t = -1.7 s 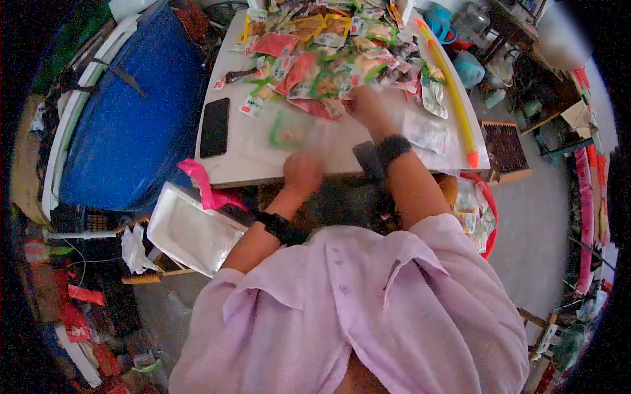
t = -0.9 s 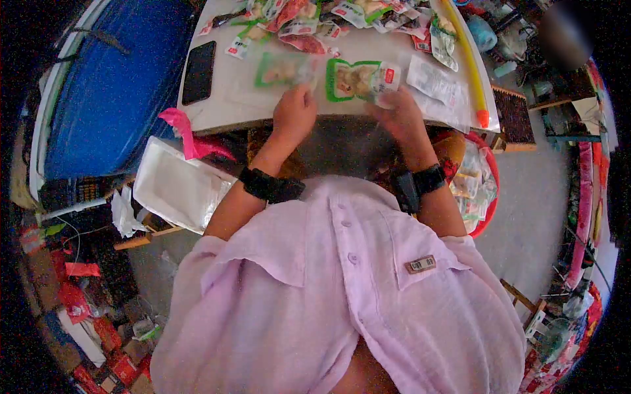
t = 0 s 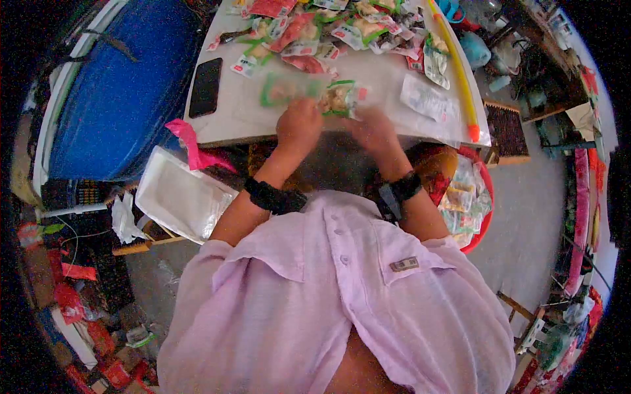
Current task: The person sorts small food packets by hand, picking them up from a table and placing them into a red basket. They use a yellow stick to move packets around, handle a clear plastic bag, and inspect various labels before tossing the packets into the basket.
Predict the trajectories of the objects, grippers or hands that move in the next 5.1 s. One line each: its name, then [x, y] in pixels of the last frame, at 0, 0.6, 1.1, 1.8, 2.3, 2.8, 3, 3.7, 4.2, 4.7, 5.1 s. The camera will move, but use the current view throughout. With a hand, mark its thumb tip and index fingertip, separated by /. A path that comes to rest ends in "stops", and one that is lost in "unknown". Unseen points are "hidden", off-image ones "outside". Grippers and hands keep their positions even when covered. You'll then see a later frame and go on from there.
clear plastic bag with green food packet: [292, 92] [292, 101] [289, 100] [299, 129] [403, 159] [484, 210] [473, 209] [463, 198] hidden hidden hidden
green-edged food packet: [341, 99] [294, 106] [281, 103] hidden hidden hidden hidden hidden hidden hidden hidden
left hand: [316, 110]/[311, 107] [322, 121]/[319, 114] [309, 139]/[311, 116] [289, 125]/[296, 112] [314, 133]/[317, 126] [280, 116]/[279, 112] [279, 115]/[276, 111] [267, 126]/[264, 121] [196, 191]/[187, 187] [215, 215]/[198, 202] [213, 221]/[199, 210]
right hand: [352, 117]/[354, 115] [327, 124]/[325, 117] [330, 114]/[329, 106] [335, 118]/[337, 88] [437, 171]/[442, 161] [501, 205]/[503, 207] [492, 215]/[493, 216] [479, 203]/[479, 201] [473, 167]/[473, 165] [464, 160]/[464, 156] [460, 154]/[462, 148]

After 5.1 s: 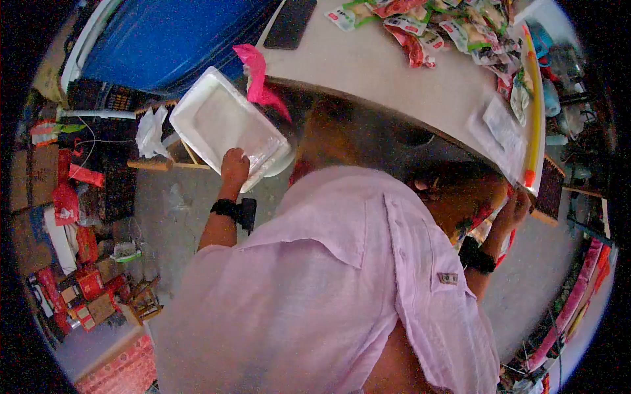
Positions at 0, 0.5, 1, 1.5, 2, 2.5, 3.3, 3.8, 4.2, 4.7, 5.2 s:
clear plastic bag: [240, 148] [240, 150] [224, 90] [372, 93] [406, 106] [412, 107] [405, 120] [386, 83] [376, 78] outside [399, 72]
small red food packet: [412, 48] [412, 48] [412, 48] [412, 48] [412, 48] [412, 48] [412, 48] [412, 48] [412, 48] [403, 39] [444, 75]
left hand: [249, 161]/[238, 145] [243, 161]/[240, 157] [241, 95]/[242, 98] [389, 65]/[384, 64] [398, 90]/[393, 80] [397, 82]/[394, 87] [389, 82]/[388, 86] [369, 73]/[371, 64] [365, 64]/[364, 58] outside [395, 77]/[394, 72]
right hand: [516, 193]/[518, 188] [510, 183]/[514, 178] [475, 132]/[475, 125] [389, 78]/[387, 79] [411, 74]/[403, 79] [412, 80]/[404, 88] [408, 99]/[409, 95] [393, 70]/[384, 73] [401, 67]/[404, 58] [413, 61]/[418, 46] [451, 100]/[457, 93]

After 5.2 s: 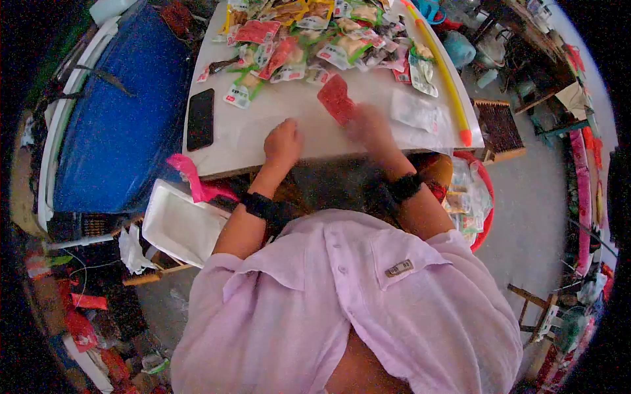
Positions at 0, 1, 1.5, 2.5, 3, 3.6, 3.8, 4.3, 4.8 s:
clear plastic bag: [296, 123] [238, 85] [222, 82] [301, 140] [312, 136] [317, 137] [310, 133] [291, 135] [288, 136]
small red food packet: [337, 100] [338, 129] [342, 130] [330, 134] [317, 134] [321, 138] [314, 134] [296, 134] [292, 136]
left hand: [295, 130]/[293, 125] [236, 70]/[235, 67] [222, 58]/[222, 60] [296, 128]/[292, 126] [304, 131]/[303, 127] [300, 139]/[297, 130] [298, 137]/[296, 130] [286, 133]/[283, 126] [286, 136]/[284, 128]
right hand: [349, 121]/[353, 111] [369, 124]/[350, 133] [375, 124]/[357, 131] [355, 128]/[347, 138] [328, 139]/[328, 132] [337, 139]/[333, 131] [323, 134]/[322, 127] [302, 138]/[300, 134] [290, 133]/[290, 132]

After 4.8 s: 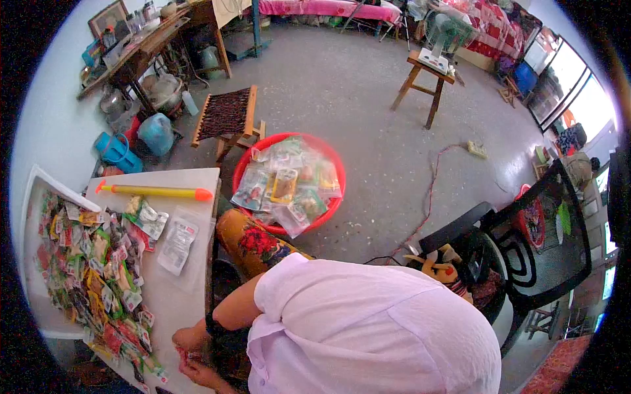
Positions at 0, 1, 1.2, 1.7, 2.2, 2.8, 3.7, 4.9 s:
clear plastic bag: [189, 357] [181, 376] [180, 378] [176, 370] [174, 373] stops
small red food packet: [188, 356] [181, 376] [179, 378] [175, 373] [173, 375] stops
large red food packet: [130, 335] [130, 335] [130, 335] [130, 335] [130, 335] [130, 335] [145, 344] [170, 329]
right hand: [186, 355]/[186, 354] [187, 364]/[187, 360] [194, 370]/[191, 366] [186, 346]/[185, 343] [154, 314]/[153, 309] [139, 327]/[137, 321] [136, 340]/[136, 336] [179, 315]/[179, 314]

